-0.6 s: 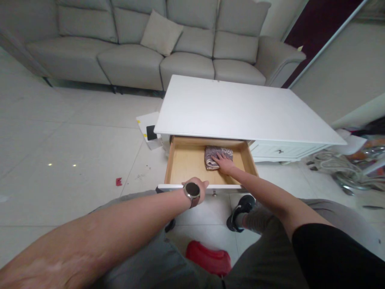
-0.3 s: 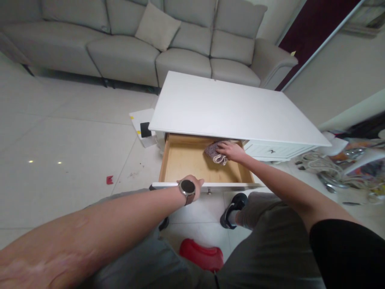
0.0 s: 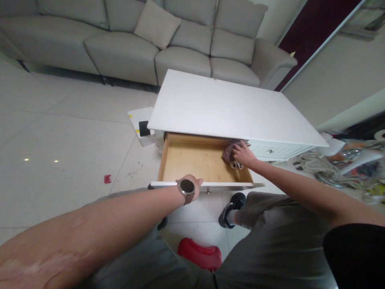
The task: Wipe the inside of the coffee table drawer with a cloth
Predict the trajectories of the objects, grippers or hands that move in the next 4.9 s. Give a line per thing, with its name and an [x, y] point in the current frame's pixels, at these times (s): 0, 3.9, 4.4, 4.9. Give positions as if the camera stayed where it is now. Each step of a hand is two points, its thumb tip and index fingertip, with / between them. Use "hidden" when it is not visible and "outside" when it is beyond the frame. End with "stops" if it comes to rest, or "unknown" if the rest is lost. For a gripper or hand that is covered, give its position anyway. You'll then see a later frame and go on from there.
folded purple patterned cloth: [235, 154] [229, 156] [204, 154] [214, 155]
right hand: [236, 157]/[233, 158] [234, 164]/[226, 159] [204, 165]/[194, 155] unknown

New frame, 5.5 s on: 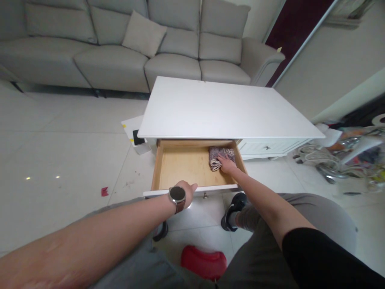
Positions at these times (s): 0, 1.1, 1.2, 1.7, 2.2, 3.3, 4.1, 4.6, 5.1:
folded purple patterned cloth: [221, 157] [221, 158] [221, 158] [221, 158] [221, 158] [221, 158] [220, 158] [192, 162] [180, 156]
right hand: [222, 168]/[215, 158] [222, 167]/[215, 158] [222, 167]/[215, 158] [222, 167]/[216, 158] [222, 167]/[215, 158] [221, 167]/[215, 157] [221, 167]/[215, 158] [193, 172]/[186, 165] [177, 164]/[175, 159]

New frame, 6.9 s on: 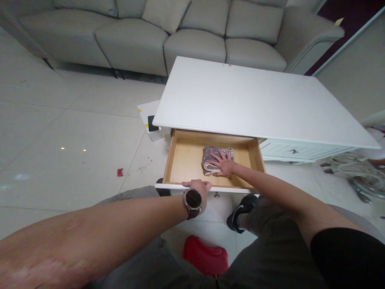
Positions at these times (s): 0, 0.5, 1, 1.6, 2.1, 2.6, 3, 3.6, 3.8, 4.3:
folded purple patterned cloth: [217, 161] [189, 154] [188, 166] [218, 168] [239, 165] [222, 153] [190, 149] [237, 154] [238, 160] [239, 171]
left hand: [197, 199]/[205, 187] [198, 189]/[204, 184] [199, 192]/[203, 187] [199, 188]/[203, 186] stops
right hand: [214, 176]/[208, 162] [182, 168]/[178, 155] [185, 181]/[173, 174] [217, 183]/[208, 174] [240, 179]/[229, 171] [220, 165]/[212, 156] [183, 161]/[176, 152] [234, 165]/[228, 156] [236, 175]/[230, 165] [242, 183]/[230, 178]

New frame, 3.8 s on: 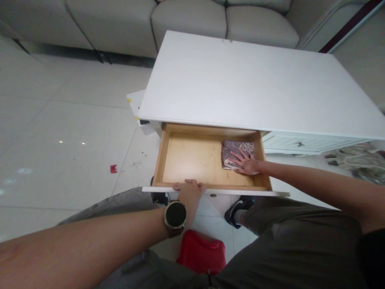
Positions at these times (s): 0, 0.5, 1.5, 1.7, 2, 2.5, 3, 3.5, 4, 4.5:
folded purple patterned cloth: [238, 155] [237, 167] [184, 155] [184, 145] [199, 146] [238, 154] [235, 166] [199, 162] [188, 148] [236, 151]
right hand: [235, 171]/[228, 159] [241, 179]/[228, 174] [184, 166]/[169, 161] [182, 156]/[170, 148] [198, 158]/[187, 149] [237, 166]/[228, 158] [236, 180]/[224, 173] [198, 177]/[187, 167] [185, 160]/[175, 152] [232, 161]/[224, 150]

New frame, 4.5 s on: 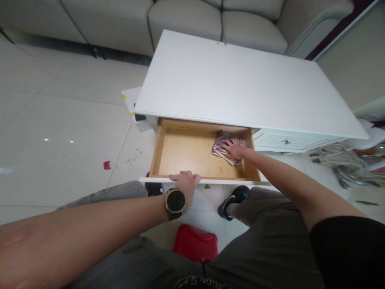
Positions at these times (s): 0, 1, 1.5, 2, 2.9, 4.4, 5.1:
folded purple patterned cloth: [229, 148] [255, 174] [241, 157] [188, 150] [209, 152] [251, 155] [251, 154]
wooden drawer with white front: [205, 153] [204, 150] [204, 144] stops
left hand: [185, 184]/[191, 177] [185, 179]/[195, 164] [153, 139]/[158, 133] [134, 140]/[143, 135] [149, 137]/[157, 135] [160, 147]/[158, 143] [158, 146]/[158, 143]
right hand: [225, 157]/[218, 147] [257, 182]/[248, 163] [238, 162]/[234, 150] [182, 157]/[179, 144] [206, 160]/[204, 142] [243, 159]/[247, 146] [242, 159]/[247, 147]

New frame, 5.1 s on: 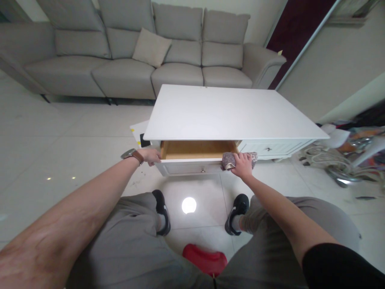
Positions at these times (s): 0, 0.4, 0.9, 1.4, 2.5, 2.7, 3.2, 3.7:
folded purple patterned cloth: [238, 161] [239, 161] [239, 161] [239, 161] [239, 160] [239, 161] [227, 160] [179, 163]
left hand: [161, 162]/[161, 161] [161, 162]/[161, 161] [161, 162]/[161, 161] [161, 162]/[161, 161] [161, 162]/[161, 161] [161, 162]/[161, 162] [160, 162]/[160, 161] [153, 149]/[151, 148]
right hand: [232, 166]/[234, 155] [232, 166]/[234, 155] [232, 166]/[234, 155] [232, 165]/[234, 155] [232, 166]/[234, 155] [231, 166]/[234, 155] [221, 167]/[222, 154] [178, 168]/[171, 155]

